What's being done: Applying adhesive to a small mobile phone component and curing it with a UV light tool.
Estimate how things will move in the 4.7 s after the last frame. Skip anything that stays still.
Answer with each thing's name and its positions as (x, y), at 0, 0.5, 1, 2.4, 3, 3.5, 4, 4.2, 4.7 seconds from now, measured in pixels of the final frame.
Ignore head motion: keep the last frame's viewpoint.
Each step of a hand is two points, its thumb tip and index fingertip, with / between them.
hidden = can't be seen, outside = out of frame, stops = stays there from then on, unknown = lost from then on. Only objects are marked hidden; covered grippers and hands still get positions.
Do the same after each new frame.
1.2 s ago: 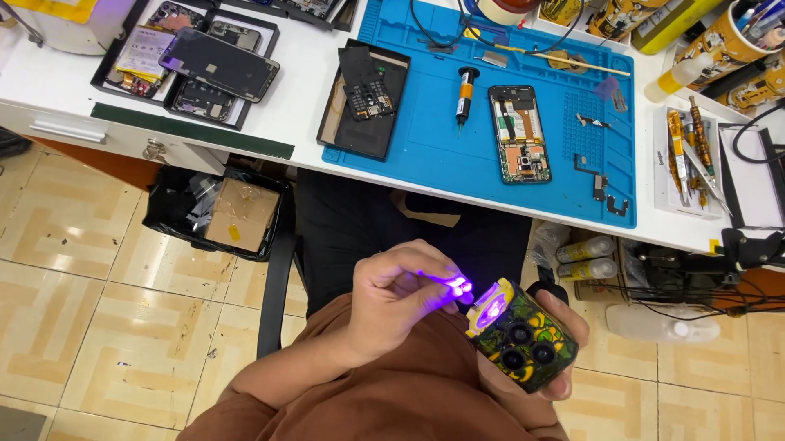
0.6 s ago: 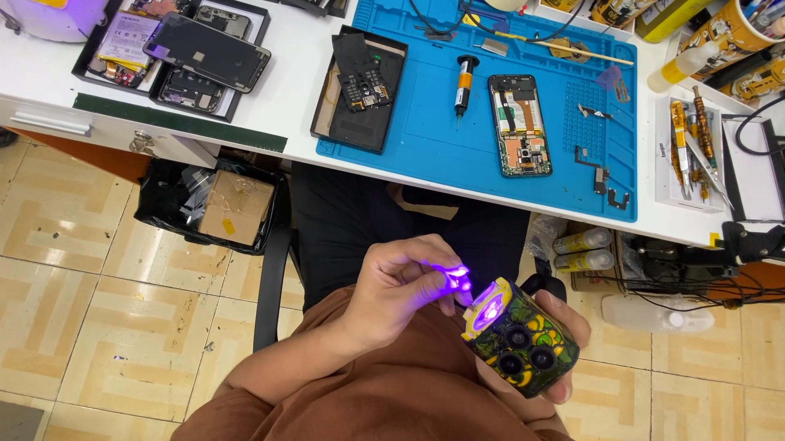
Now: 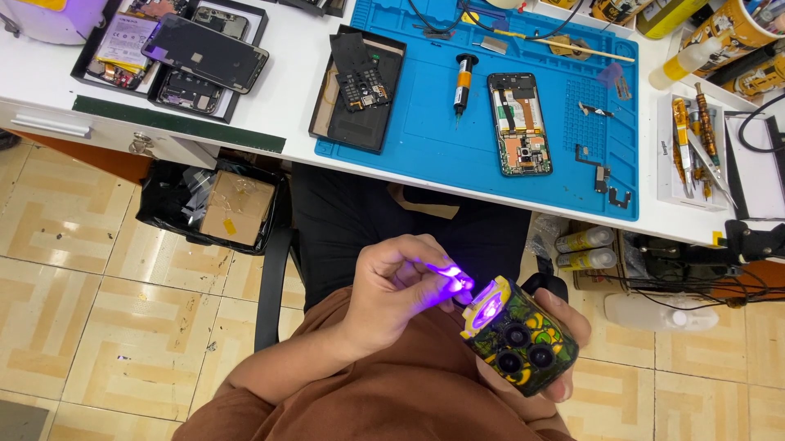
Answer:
green and yellow patterned UV lamp: (519, 337) (515, 331) (515, 331) (524, 342) (529, 361) (527, 363) (524, 353) (520, 348) (520, 346)
tiny phone component: (457, 281) (455, 286) (454, 286) (467, 306) (463, 306) (448, 296) (448, 292) (450, 291) (455, 296)
left hand: (452, 284)/(448, 270) (450, 288)/(439, 277) (450, 288)/(439, 277) (459, 300)/(447, 285) (458, 299)/(436, 284) (446, 297)/(393, 299) (444, 297)/(390, 305) (444, 289)/(391, 286) (445, 291)/(398, 282)
right hand: (558, 394)/(548, 311) (554, 389)/(551, 337) (556, 385)/(552, 328) (566, 401)/(549, 313) (541, 401)/(557, 387) (531, 396)/(553, 388) (564, 415)/(554, 354) (564, 402)/(541, 316) (572, 394)/(545, 313)

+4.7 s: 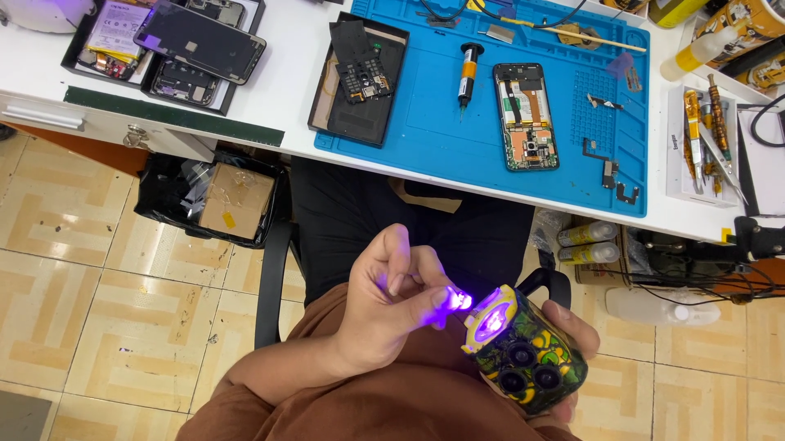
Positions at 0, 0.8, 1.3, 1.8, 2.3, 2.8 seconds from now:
green and yellow patterned UV lamp: (525, 350) (576, 232) outside outside outside outside
tiny phone component: (459, 300) (407, 227) (403, 177) hidden hidden hidden
left hand: (448, 295)/(400, 285) (404, 225)/(376, 219) (400, 178)/(404, 171) (467, 216)/(496, 218) (475, 174)/(484, 160) (465, 162)/(475, 155)
right hand: (580, 402)/(551, 315) (595, 269)/(631, 236) outside unknown

